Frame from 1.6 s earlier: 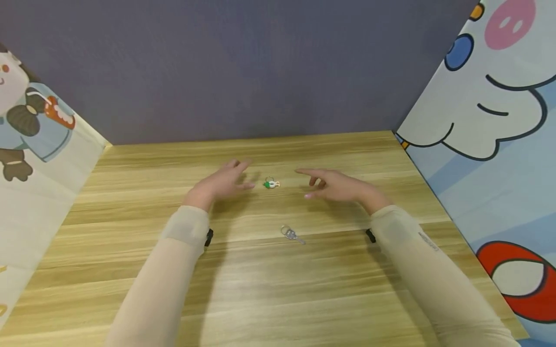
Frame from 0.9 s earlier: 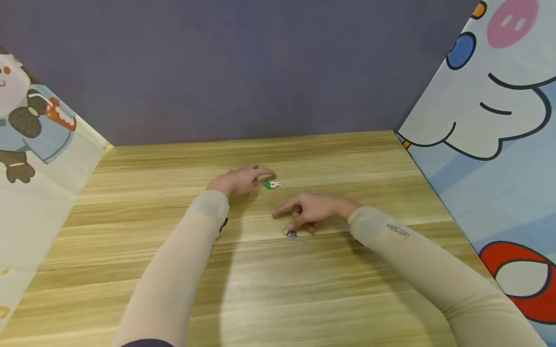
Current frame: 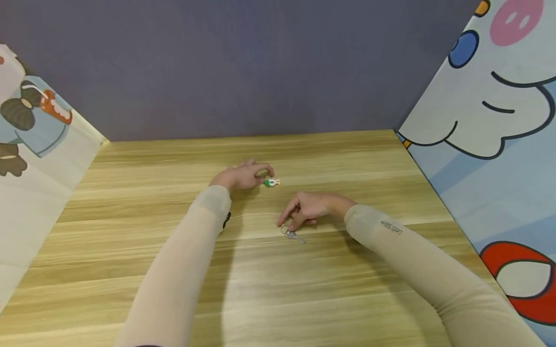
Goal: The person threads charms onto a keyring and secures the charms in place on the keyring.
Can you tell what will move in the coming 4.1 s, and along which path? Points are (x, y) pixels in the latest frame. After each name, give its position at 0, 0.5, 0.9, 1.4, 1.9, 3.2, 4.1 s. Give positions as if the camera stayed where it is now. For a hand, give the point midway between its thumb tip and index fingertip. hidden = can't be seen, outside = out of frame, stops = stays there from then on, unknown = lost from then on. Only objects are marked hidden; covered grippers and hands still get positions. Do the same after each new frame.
green and white rabbit charm: (271, 182) (271, 182) (271, 183) (272, 182) (251, 180) (271, 191) (276, 188)
silver key with keyring: (292, 235) (291, 234) (290, 232) (289, 227) (301, 192) (299, 191) (294, 184)
left hand: (271, 178) (267, 178) (265, 178) (262, 176) (255, 164) (275, 174) (277, 171)
right hand: (286, 230) (289, 230) (289, 229) (290, 223) (300, 189) (296, 178) (288, 184)

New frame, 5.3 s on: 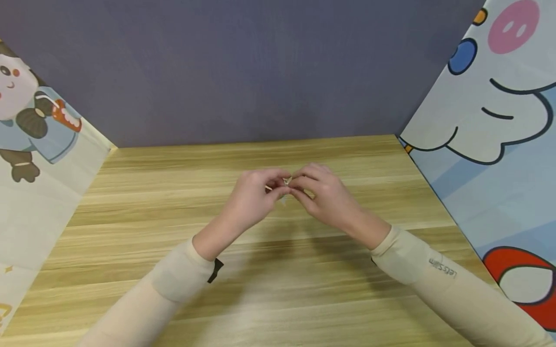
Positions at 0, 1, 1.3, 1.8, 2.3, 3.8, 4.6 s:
green and white rabbit charm: (283, 198) (270, 212) hidden hidden hidden hidden hidden
silver key with keyring: (291, 183) (294, 192) (294, 195) (296, 204) (298, 216) (288, 186) (296, 191)
left hand: (293, 184) (288, 194) (289, 197) (288, 215) (286, 226) (279, 182) (288, 190)
right hand: (290, 190) (290, 196) (288, 202) (290, 218) (293, 229) (287, 186) (295, 195)

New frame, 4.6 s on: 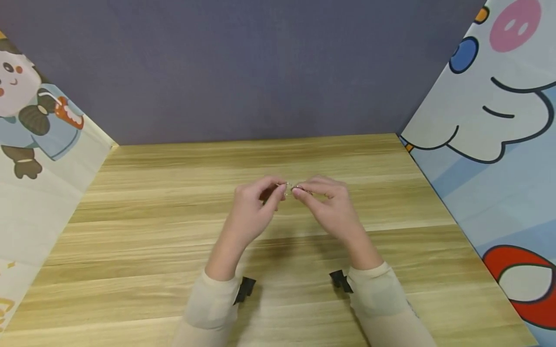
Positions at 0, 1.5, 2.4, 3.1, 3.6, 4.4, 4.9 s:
silver key with keyring: (296, 189) (301, 206) (300, 193) (303, 196) (303, 211) (302, 216) (305, 209)
left hand: (289, 187) (296, 209) (292, 192) (298, 200) (301, 215) (300, 220) (298, 215)
right hand: (295, 193) (302, 211) (297, 197) (303, 201) (306, 216) (303, 221) (304, 216)

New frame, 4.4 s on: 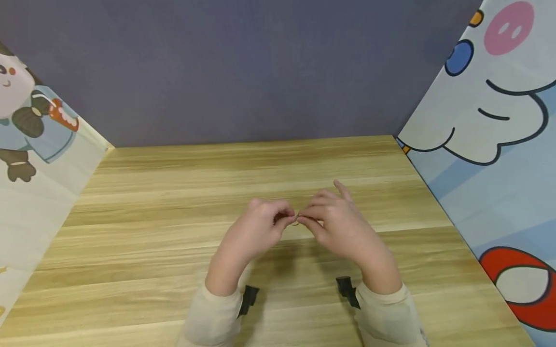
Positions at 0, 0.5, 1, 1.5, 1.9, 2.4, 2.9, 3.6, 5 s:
silver key with keyring: (299, 219) (302, 211) (300, 206) (297, 199) (292, 201) (298, 199) (299, 203) (293, 205) (296, 206)
left hand: (297, 223) (295, 218) (295, 213) (292, 202) (288, 199) (295, 201) (293, 203) (286, 205) (290, 203)
right hand: (301, 223) (301, 218) (299, 213) (295, 206) (289, 203) (297, 204) (297, 208) (289, 211) (293, 212)

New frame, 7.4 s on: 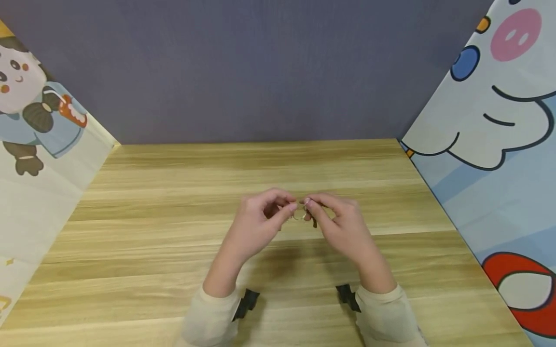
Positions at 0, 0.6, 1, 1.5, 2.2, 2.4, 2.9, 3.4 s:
green and white rabbit charm: hidden (258, 214) (258, 217) (258, 215) (265, 224) (264, 225) (263, 230) (263, 232)
silver key with keyring: (310, 215) (304, 210) (303, 227) (306, 223) (310, 224) (310, 226) (304, 228) (303, 230)
left hand: (299, 206) (277, 219) (273, 223) (267, 217) (268, 231) (267, 231) (265, 236) (265, 239)
right hand: (306, 206) (306, 212) (298, 230) (302, 227) (307, 229) (307, 230) (303, 233) (301, 235)

